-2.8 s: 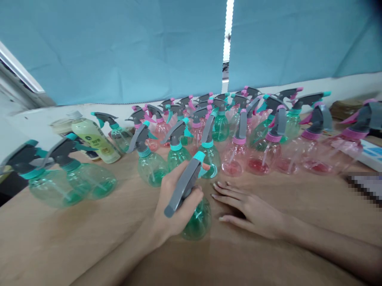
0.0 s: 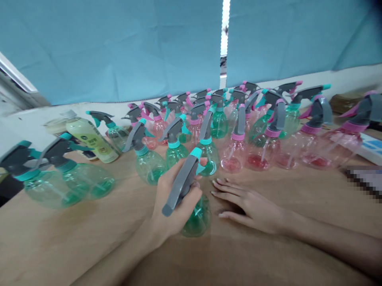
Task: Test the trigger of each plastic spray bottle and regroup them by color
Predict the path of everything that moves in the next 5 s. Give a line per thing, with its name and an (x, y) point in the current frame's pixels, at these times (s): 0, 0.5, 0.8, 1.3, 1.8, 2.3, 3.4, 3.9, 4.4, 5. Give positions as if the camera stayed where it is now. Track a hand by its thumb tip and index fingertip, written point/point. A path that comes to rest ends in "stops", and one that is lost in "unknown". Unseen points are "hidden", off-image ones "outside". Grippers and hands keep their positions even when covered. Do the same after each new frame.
left hand: (198, 186)/(206, 164) (196, 188)/(206, 160) (197, 188)/(206, 160) (197, 186)/(209, 168) (195, 186)/(203, 181) (199, 185)/(207, 164) (197, 182)/(208, 167) (198, 183)/(204, 181) (201, 180)/(202, 172) (201, 198)/(189, 173)

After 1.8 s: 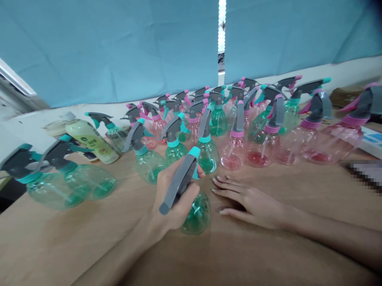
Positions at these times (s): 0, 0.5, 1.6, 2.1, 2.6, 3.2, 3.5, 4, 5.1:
green spray bottle with grey trigger head: (191, 200) (192, 199) (192, 199) (192, 199) (191, 199) (188, 201) (189, 206) (140, 222) (114, 177)
left hand: (195, 184)/(202, 179) (198, 183)/(206, 162) (197, 180)/(207, 164) (197, 181)/(203, 179) (200, 178)/(202, 170) (200, 195)/(188, 172) (191, 205)/(182, 190) (130, 228)/(134, 209) (108, 169)/(108, 166)

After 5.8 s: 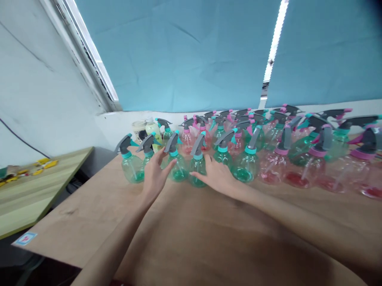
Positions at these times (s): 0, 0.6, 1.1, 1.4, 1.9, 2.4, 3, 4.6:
green spray bottle with grey trigger head: (199, 163) (210, 180) (216, 183) (225, 187) (244, 193) (245, 191) (245, 190) (244, 188)
left hand: (175, 160)/(167, 149) (183, 166)/(171, 152) (174, 165)/(162, 153) (224, 188)/(214, 162) (261, 172)/(260, 162) (249, 177)/(258, 169) (247, 176)/(251, 176) (246, 177)/(253, 168)
right hand: (193, 172)/(204, 159) (206, 191)/(215, 173) (210, 195)/(220, 175) (219, 198)/(228, 179) (233, 218)/(234, 177) (265, 226)/(248, 188) (274, 231)/(251, 193) (272, 226)/(251, 194)

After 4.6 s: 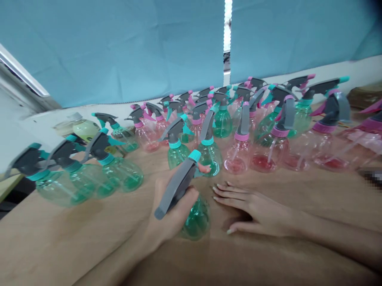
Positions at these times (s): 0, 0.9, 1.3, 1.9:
left hand: (193, 188)/(204, 171) (194, 188)/(206, 171) (197, 188)/(207, 162) (197, 190)/(208, 164)

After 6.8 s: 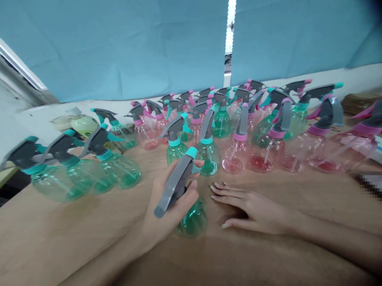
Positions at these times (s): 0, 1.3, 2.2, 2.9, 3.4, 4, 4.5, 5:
green spray bottle with grey trigger head: (188, 203) (186, 204) (186, 203) (147, 178) (144, 163) (146, 160) stops
green spray bottle with grey trigger head: (176, 149) (176, 149) (176, 149) (176, 149) (176, 149) (175, 154) (173, 155) (172, 156)
left hand: (196, 183)/(201, 166) (194, 182)/(197, 182) (197, 200)/(191, 170) (153, 184)/(142, 175) (150, 169)/(138, 167) (150, 165)/(142, 157) (144, 174)/(138, 155) (141, 172)/(136, 161)

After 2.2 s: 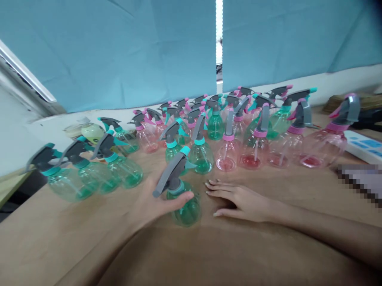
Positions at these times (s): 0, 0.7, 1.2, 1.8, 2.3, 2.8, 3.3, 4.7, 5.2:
green spray bottle with grey trigger head: (181, 195) (149, 177) (146, 164) (147, 162) stops
green spray bottle with grey trigger head: (173, 149) (173, 149) (173, 149) (173, 155) (171, 157) (170, 157) (170, 174) (201, 205) (201, 203)
left hand: (190, 191)/(186, 168) (154, 181)/(144, 174) (151, 169)/(140, 168) (151, 166)/(144, 159) (146, 174)/(140, 157) (143, 172)/(139, 163) (148, 186)/(141, 180) (204, 187)/(217, 173) (205, 188)/(214, 184)
right hand: (217, 219)/(206, 193) (192, 193)/(190, 179) (172, 172)/(183, 145) (169, 164)/(179, 146) (167, 167)/(176, 149) (167, 167)/(176, 148) (166, 188)/(176, 164) (232, 215)/(223, 186) (231, 214)/(223, 187)

